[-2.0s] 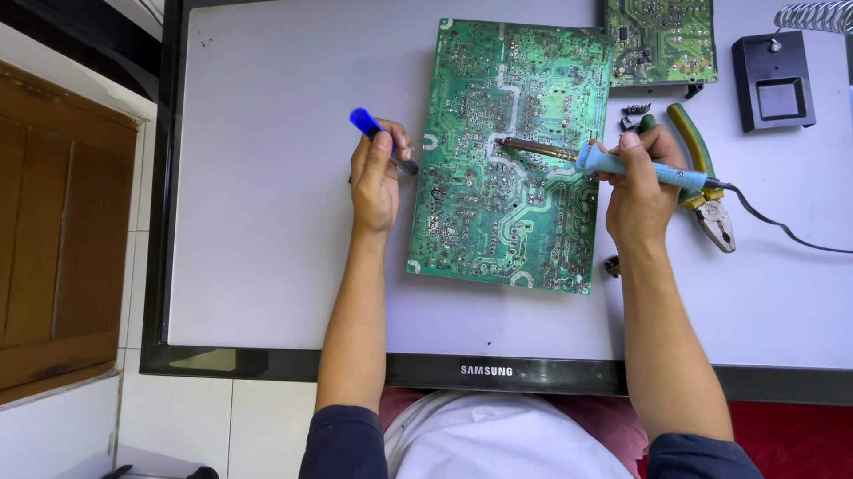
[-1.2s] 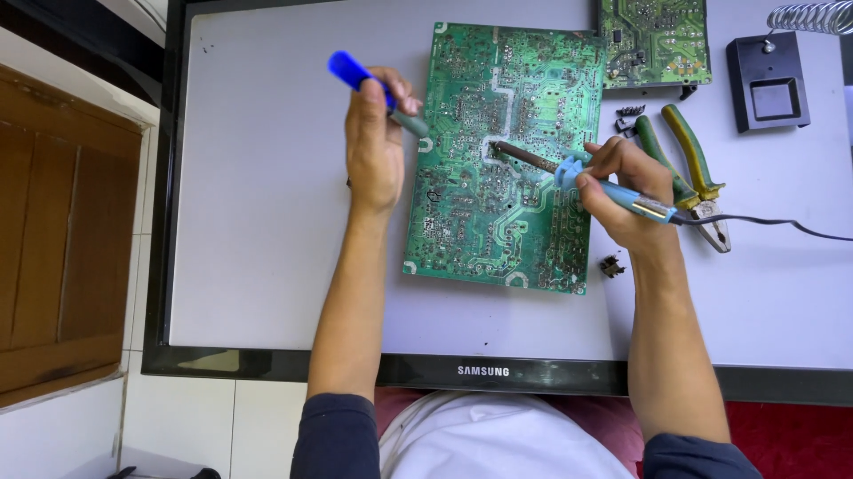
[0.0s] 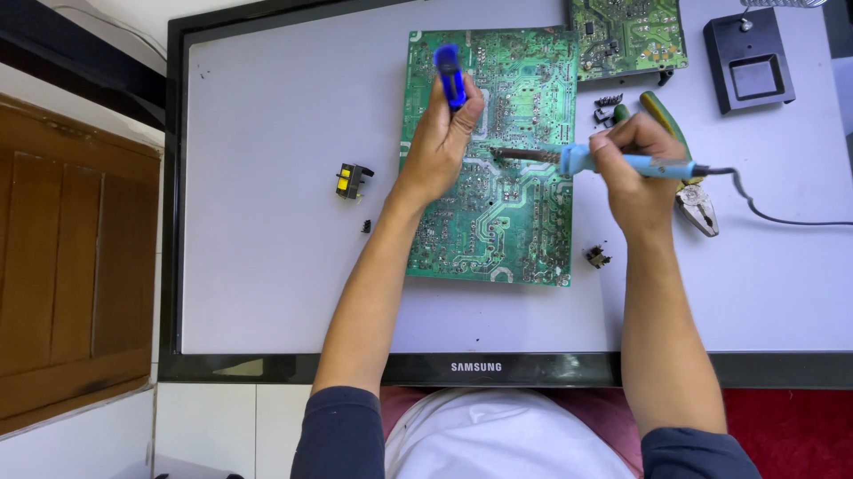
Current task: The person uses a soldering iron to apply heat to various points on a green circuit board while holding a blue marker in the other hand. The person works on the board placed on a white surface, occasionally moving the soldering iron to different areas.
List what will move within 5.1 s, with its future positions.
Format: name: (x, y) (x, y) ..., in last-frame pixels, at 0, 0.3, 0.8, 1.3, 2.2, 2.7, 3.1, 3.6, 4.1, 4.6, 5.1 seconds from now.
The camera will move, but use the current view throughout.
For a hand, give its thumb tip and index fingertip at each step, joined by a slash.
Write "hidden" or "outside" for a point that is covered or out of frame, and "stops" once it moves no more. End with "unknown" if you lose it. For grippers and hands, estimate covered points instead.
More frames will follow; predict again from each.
light blue soldering iron: (600, 161) (615, 136) (624, 128) (628, 121) (627, 128) (614, 129) (605, 122) (611, 104) (622, 116) (616, 124) (624, 138)
blue and gray marker-like desoldering pump: (456, 93) (399, 97) (339, 169) (353, 153) (344, 153) (346, 154) (340, 151) (349, 153) (331, 157) stops
left hand: (477, 101)/(481, 102) (420, 91)/(419, 73) (284, 173)/(346, 182) (339, 145)/(365, 157) (334, 149)/(360, 155) (335, 150)/(363, 156) (326, 146)/(354, 152) (340, 150)/(365, 155) (314, 152)/(346, 157) stops
right hand: (597, 136)/(611, 159) (635, 105)/(633, 133) (646, 104)/(639, 120) (653, 98)/(660, 106) (639, 101)/(664, 108) (622, 113)/(645, 109) (598, 110)/(625, 106) (607, 81)/(636, 84) (640, 93)/(650, 103) (627, 109)/(644, 108) (643, 125)/(659, 124)

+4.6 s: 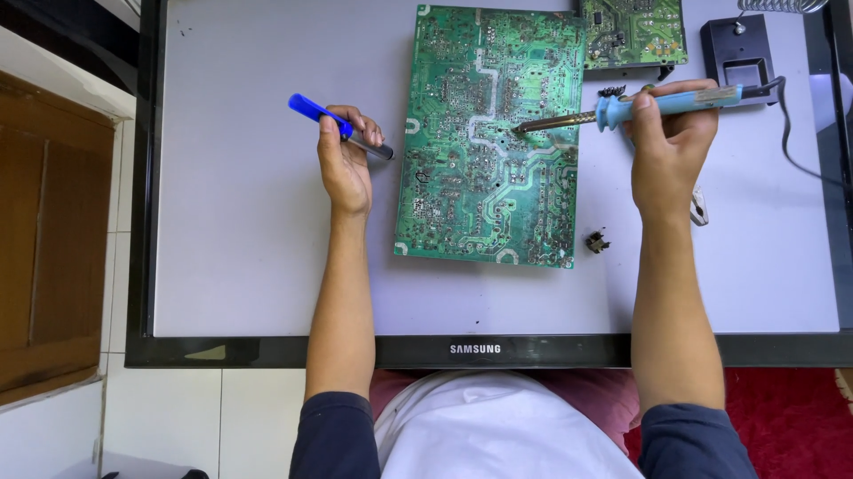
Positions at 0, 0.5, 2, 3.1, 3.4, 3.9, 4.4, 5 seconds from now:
light blue soldering iron: (632, 109) (637, 124) (631, 125) (631, 128) (613, 137) (604, 141) (600, 124) (589, 135)
blue and gray marker-like desoldering pump: (343, 126) (340, 128) (481, 48) (433, 60) (344, 128) (367, 138) (347, 133) (352, 134)
left hand: (326, 120)/(357, 129) (323, 121)/(355, 129) (478, 37)/(507, 59) (462, 60)/(459, 49) (291, 125)/(356, 130) (349, 122)/(379, 143) (330, 121)/(357, 129) (342, 127)/(367, 136)
right hand: (644, 95)/(659, 95) (657, 112)/(672, 112) (658, 102)/(666, 116) (660, 105)/(667, 119) (632, 109)/(638, 122) (629, 107)/(633, 121) (631, 104)/(631, 116) (618, 107)/(624, 120)

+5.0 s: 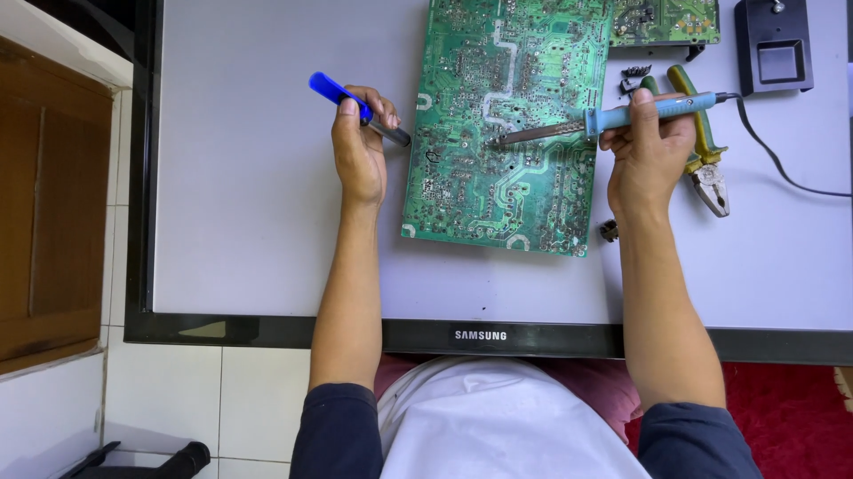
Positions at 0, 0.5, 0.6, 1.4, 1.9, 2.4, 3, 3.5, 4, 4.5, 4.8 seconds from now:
light blue soldering iron: (610, 120) (627, 119) (615, 118) (608, 124) (607, 124) (628, 127) (633, 124) (624, 122) (598, 123) (590, 133) (544, 106)
blue and gray marker-like desoldering pump: (361, 110) (363, 108) (364, 108) (357, 108) (364, 109) (453, 100) (503, 99) (353, 97) (382, 129) (372, 116) (367, 115)
left hand: (351, 103)/(377, 113) (353, 101)/(378, 112) (353, 101)/(379, 111) (345, 101)/(370, 109) (347, 103)/(378, 112) (452, 93)/(472, 106) (518, 127)/(528, 103) (364, 90)/(370, 84) (355, 117)/(398, 143) (366, 106)/(385, 117) (356, 105)/(378, 115)
right hand: (644, 91)/(650, 105) (664, 87)/(664, 90) (649, 90)/(653, 101) (627, 103)/(644, 105) (623, 107)/(642, 105) (647, 106)/(666, 107) (650, 105)/(667, 104) (644, 100)/(650, 103) (609, 106)/(626, 104) (581, 117)/(623, 121) (516, 92)/(560, 107)

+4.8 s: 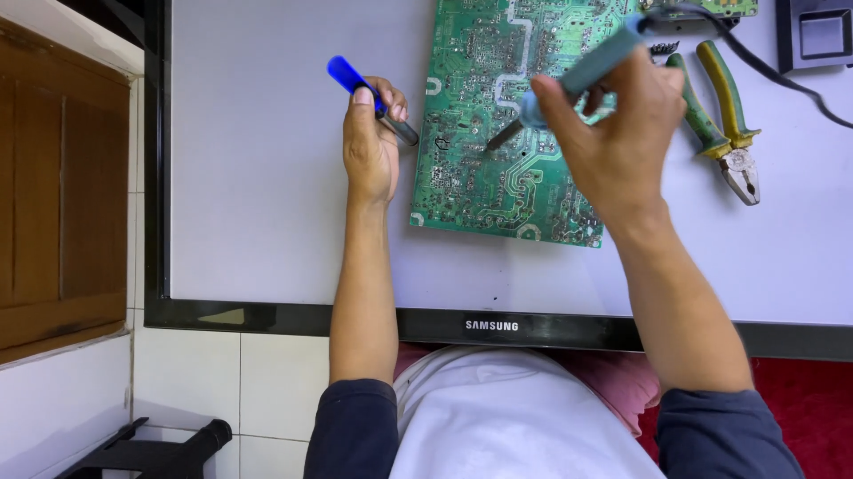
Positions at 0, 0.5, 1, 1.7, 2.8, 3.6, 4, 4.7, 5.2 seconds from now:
light blue soldering iron: (560, 90) (536, 96) (629, 108) (618, 96) (563, 101) (604, 101) (557, 80) (606, 100) (605, 98)
blue and gray marker-like desoldering pump: (375, 102) (363, 109) (357, 110) (354, 110) (362, 123) stops
left hand: (363, 92)/(386, 102) (348, 100)/(377, 111) (340, 102)/(372, 109) (335, 102)/(368, 105) (345, 119)/(375, 120) stops
right hand: (529, 76)/(577, 91) (507, 83)/(547, 105) (656, 80)/(694, 47) (641, 66)/(653, 74) (551, 82)/(577, 81) (603, 76)/(630, 82) (540, 61)/(579, 77) (620, 71)/(639, 79) (611, 70)/(635, 77)

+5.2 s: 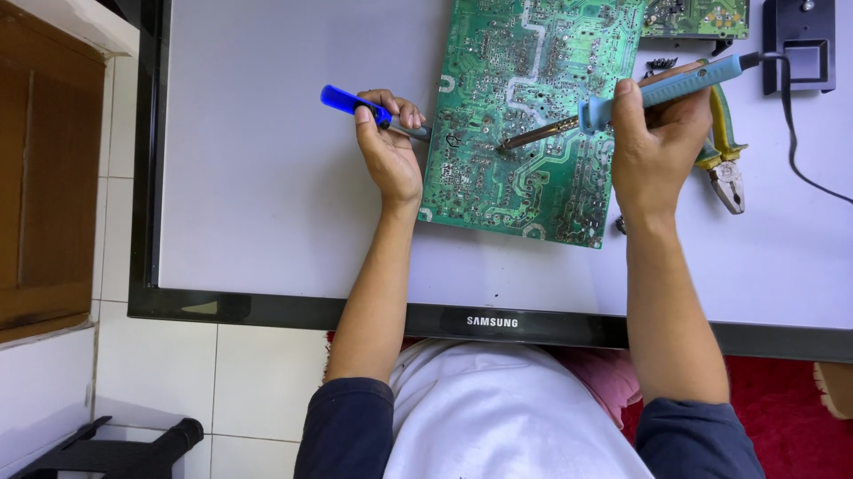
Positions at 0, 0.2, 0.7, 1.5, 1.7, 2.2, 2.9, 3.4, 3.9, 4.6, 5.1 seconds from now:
light blue soldering iron: (618, 106) (609, 100) (553, 100) (647, 127) (653, 132) (642, 126) (630, 96) (620, 102) (599, 118) (610, 152) (616, 123)
blue and gray marker-like desoldering pump: (378, 116) (379, 114) (373, 114) (472, 103) (480, 105) (426, 89) (405, 117) (417, 93) (403, 97) (397, 101) (396, 101)
left hand: (363, 110)/(391, 112) (363, 108)/(391, 112) (355, 108)/(384, 109) (469, 95)/(489, 106) (476, 99)/(498, 110) (445, 86)/(447, 72) (388, 104)/(421, 138) (415, 86)/(437, 88) (396, 89)/(423, 99) (388, 92)/(416, 103) (389, 92)/(414, 101)
right hand: (626, 80)/(648, 88) (606, 75)/(633, 82) (530, 89)/(564, 103) (670, 97)/(683, 89) (675, 104)/(684, 110) (667, 100)/(667, 118) (645, 65)/(654, 77) (633, 75)/(645, 86) (599, 95)/(607, 102) (623, 143)/(630, 135) (623, 100)/(638, 107)

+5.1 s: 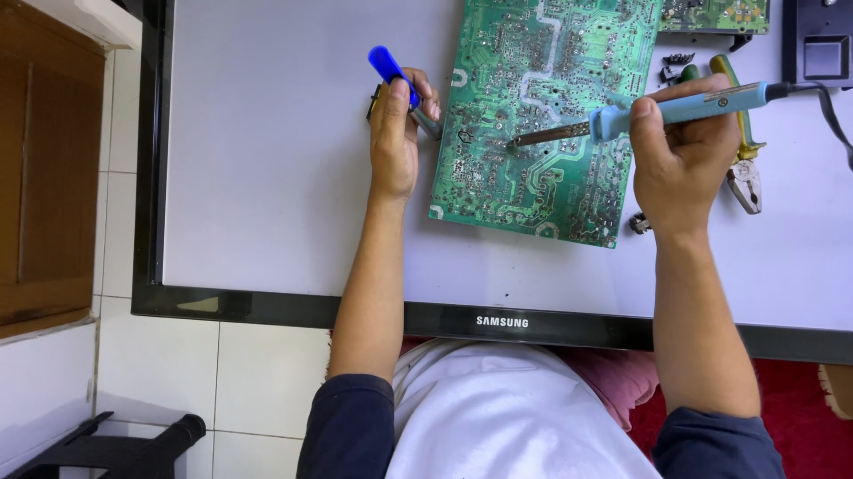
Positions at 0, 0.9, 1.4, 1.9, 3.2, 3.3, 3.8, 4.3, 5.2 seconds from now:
light blue soldering iron: (634, 118) (590, 108) (551, 73) (598, 79) (680, 114) (663, 114) (636, 118) (624, 121) (613, 121)
blue and gray marker-like desoldering pump: (408, 94) (410, 92) (398, 93) (397, 94) (471, 76) (406, 71) (407, 106) (423, 92) (408, 98)
left hand: (401, 85)/(426, 95) (405, 84)/(430, 94) (387, 84)/(415, 95) (374, 83)/(408, 92) (501, 85)/(499, 77) (423, 63)/(422, 45) (385, 90)/(421, 126) (423, 86)/(443, 87) (403, 91)/(427, 100)
right hand: (643, 95)/(658, 102) (567, 109)/(588, 97) (525, 64)/(578, 79) (579, 61)/(605, 71) (708, 84)/(713, 65) (685, 88)/(685, 104) (656, 94)/(659, 111) (633, 98)/(646, 112) (616, 93)/(633, 114)

